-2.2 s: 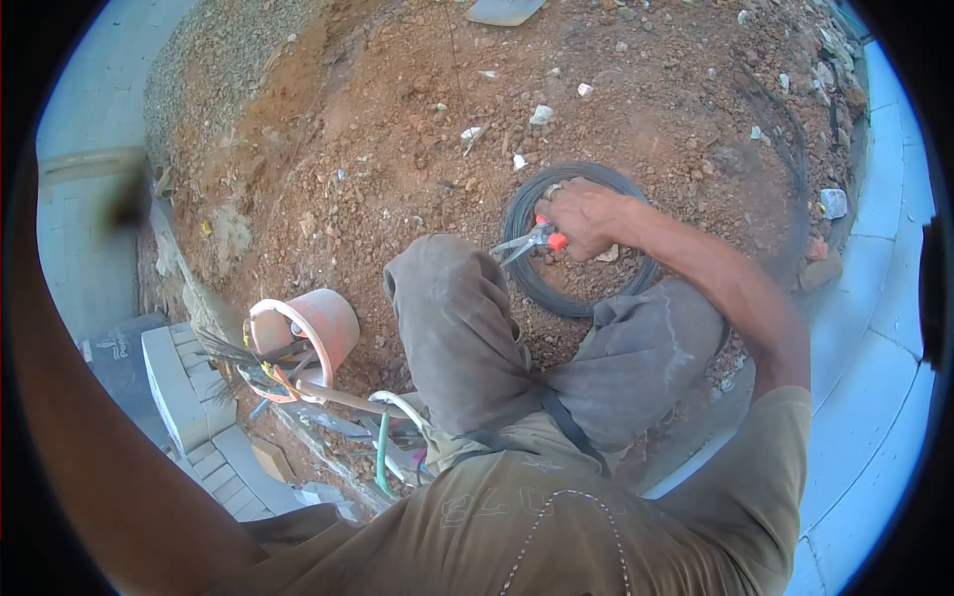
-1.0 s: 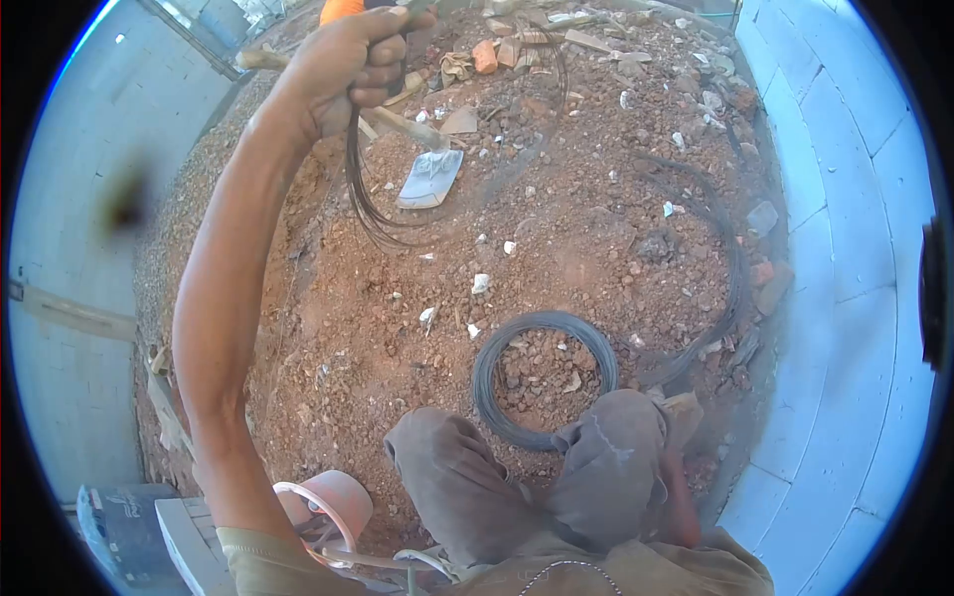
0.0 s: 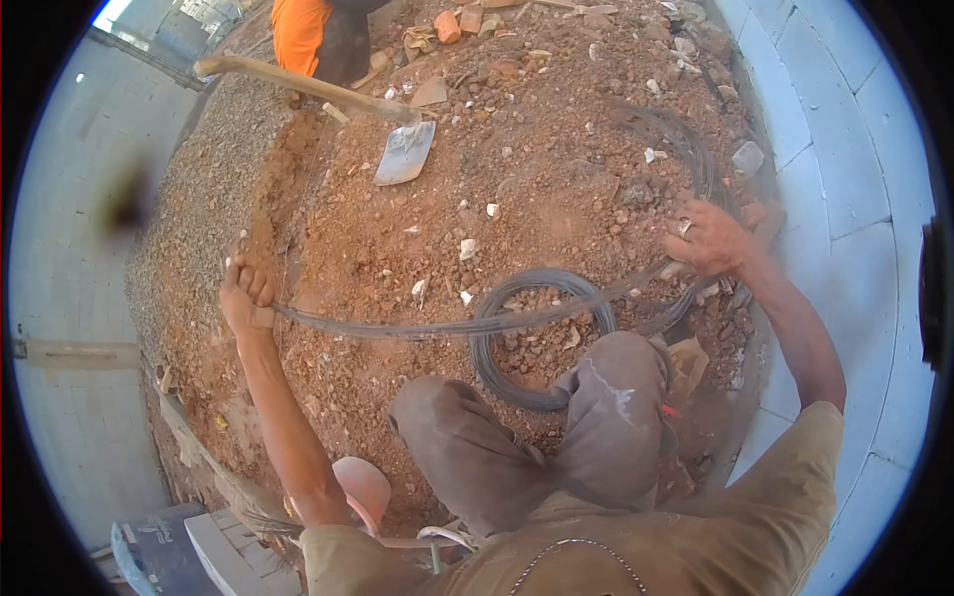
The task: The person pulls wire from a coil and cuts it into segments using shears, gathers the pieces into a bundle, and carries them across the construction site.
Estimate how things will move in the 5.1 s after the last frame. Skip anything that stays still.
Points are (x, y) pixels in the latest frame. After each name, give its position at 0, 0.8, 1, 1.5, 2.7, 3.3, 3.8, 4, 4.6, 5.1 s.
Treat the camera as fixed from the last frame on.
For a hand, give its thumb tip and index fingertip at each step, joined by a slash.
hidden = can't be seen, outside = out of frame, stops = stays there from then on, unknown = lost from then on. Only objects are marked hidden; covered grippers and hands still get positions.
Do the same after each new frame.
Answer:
red-handled shears: (671, 411) (671, 411) (671, 411) (671, 411) (769, 294) (460, 225) (314, 315) (316, 322) (403, 245) (456, 234)
thin bundle of cut wire strands: (477, 325) (484, 353) (476, 245) (473, 194) (460, 235) (426, 257) (467, 267) (489, 265) (519, 261) (519, 260)
left hand: (238, 261)/(249, 263) (287, 321)/(298, 324) (253, 287)/(265, 285) (202, 276)/(216, 263) (476, 238)/(470, 247) (444, 247)/(457, 247) (501, 276)/(505, 272) (509, 281)/(511, 249) (524, 266)/(528, 259) (521, 245)/(529, 257)
right hand: (667, 271)/(679, 248) (659, 343)/(661, 334) (636, 270)/(632, 258) (654, 247)/(652, 250) (786, 315)/(769, 280) (539, 159)/(523, 134) (436, 264)/(435, 177) (442, 283)/(437, 179) (502, 216)/(506, 170) (534, 239)/(529, 186)

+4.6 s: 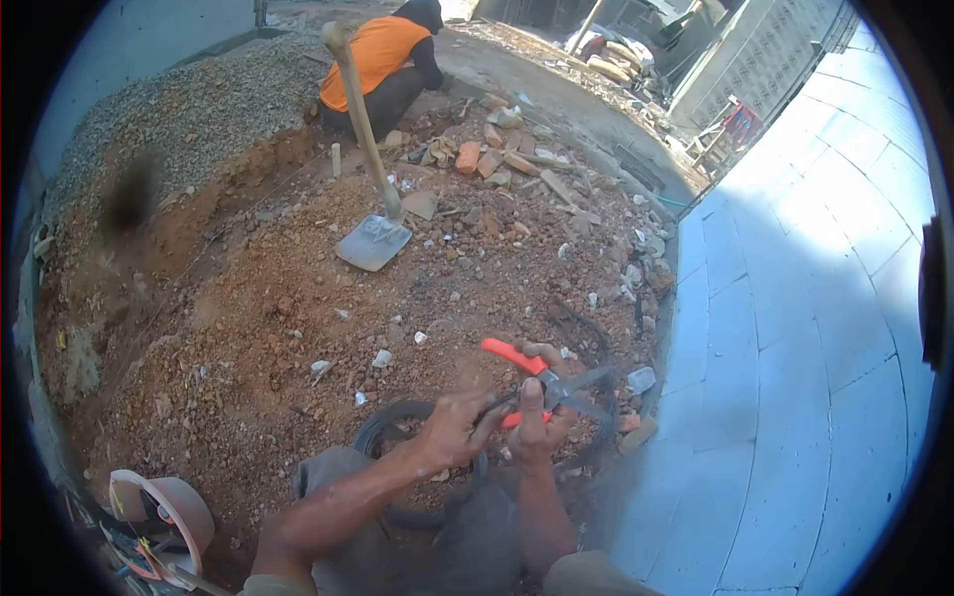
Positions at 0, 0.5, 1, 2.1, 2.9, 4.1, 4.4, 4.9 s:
red-handled shears: (546, 387) (557, 393) (573, 412) (232, 364) (150, 474) hidden hidden hidden
thin bundle of cut wire strands: (495, 405) (495, 405) (473, 410) (393, 482) (292, 399) (455, 337) (446, 275) (541, 239)
left hand: (500, 411)/(500, 407) (504, 395)/(501, 405) (494, 396)/(505, 418) (408, 507)/(403, 502) (278, 398)/(287, 442) (463, 348)/(452, 365) (445, 324)/(428, 343) (506, 336)/(494, 336)
right hand: (531, 378)/(539, 348) (533, 399)/(543, 364) (581, 407)/(577, 375) (283, 347)/(281, 339) (286, 372)/(253, 412) (468, 253)/(458, 295) (542, 378)/(543, 366) (582, 444)/(596, 453)

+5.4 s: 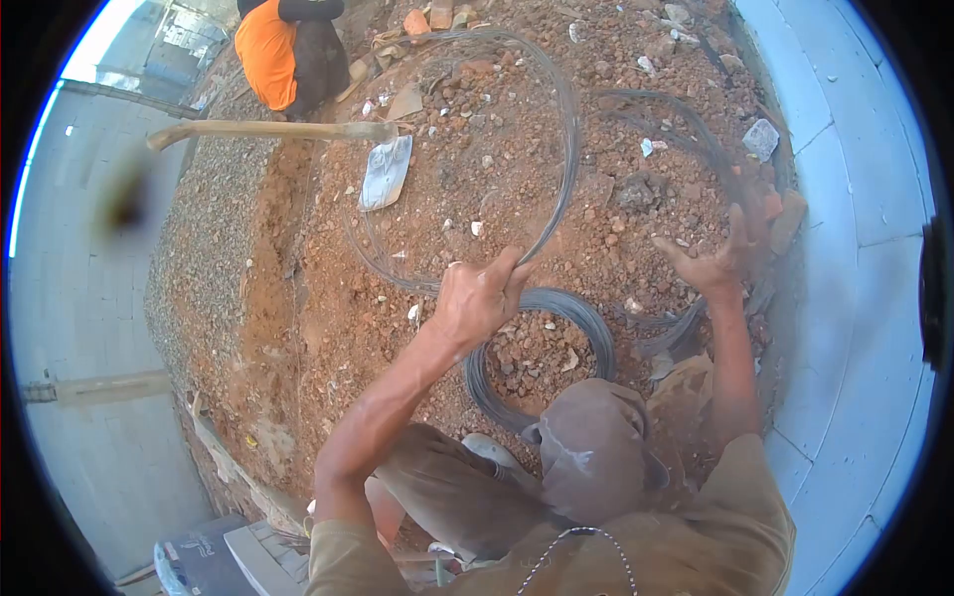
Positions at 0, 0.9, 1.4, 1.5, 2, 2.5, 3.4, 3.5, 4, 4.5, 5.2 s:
round coil of dark wire: (538, 362) (538, 362) (538, 362) (538, 362) (538, 362) (538, 362) (538, 362) (538, 362) (538, 362) (541, 361) (476, 354)
thin bundle of cut wire strands: (563, 97) (486, 502) (513, 497) (518, 494) (865, 141) (797, 106) (738, 215) (731, 211) (741, 246) (725, 195) (832, 52)
curved bundle of cut wire strands: (727, 179) (727, 179) (727, 179) (727, 179) (727, 179) (727, 179) (727, 179) (727, 179) (727, 179) (721, 197) (833, 52)
left hand: (526, 268)/(513, 269) (346, 493)/(331, 493) (379, 489)/(378, 490) (378, 500)/(369, 496) (233, 135)/(250, 103) (464, 32)/(454, 69) (555, 271)/(541, 272) (557, 314)/(546, 321) (605, 397)/(569, 376) (589, 420)/(577, 402) (483, 400)/(472, 386)
right hand: (663, 242)/(729, 201) (669, 454)/(682, 435) (653, 441)/(665, 423) (642, 448)/(659, 433) (772, 390)/(742, 409) (784, 380)/(757, 403) (691, 311)/(671, 318) (681, 305)/(672, 314) (688, 326)/(699, 338) (679, 289)/(695, 296) (857, 235)/(845, 269)

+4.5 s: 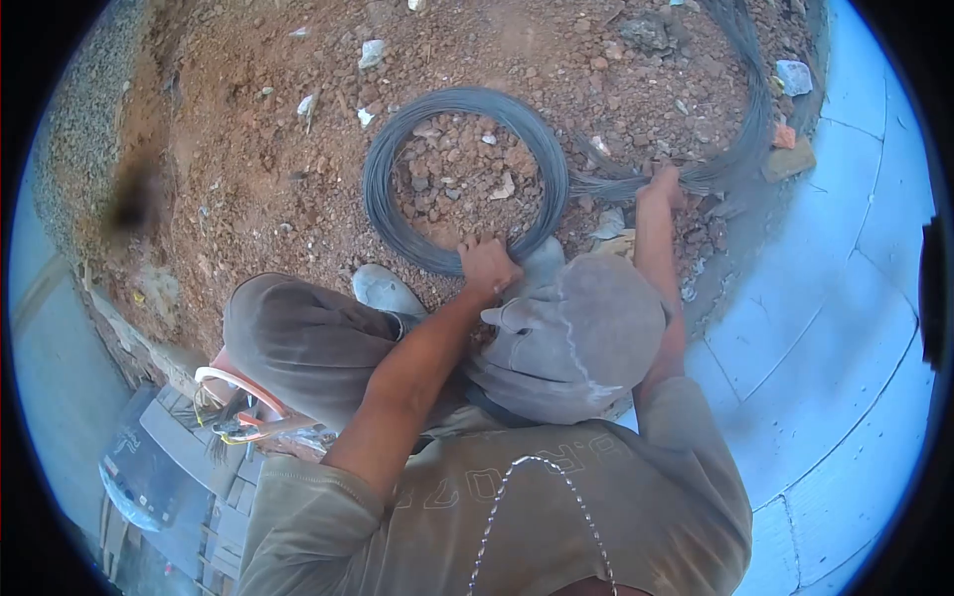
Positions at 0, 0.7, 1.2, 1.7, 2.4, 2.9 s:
round coil of dark wire: (465, 182) (391, 167) (115, 492) hidden hidden hidden
left hand: (517, 269)/(503, 243) (399, 249)/(381, 219) unknown
right hand: (663, 154)/(672, 169) (913, 288)/(888, 297) unknown

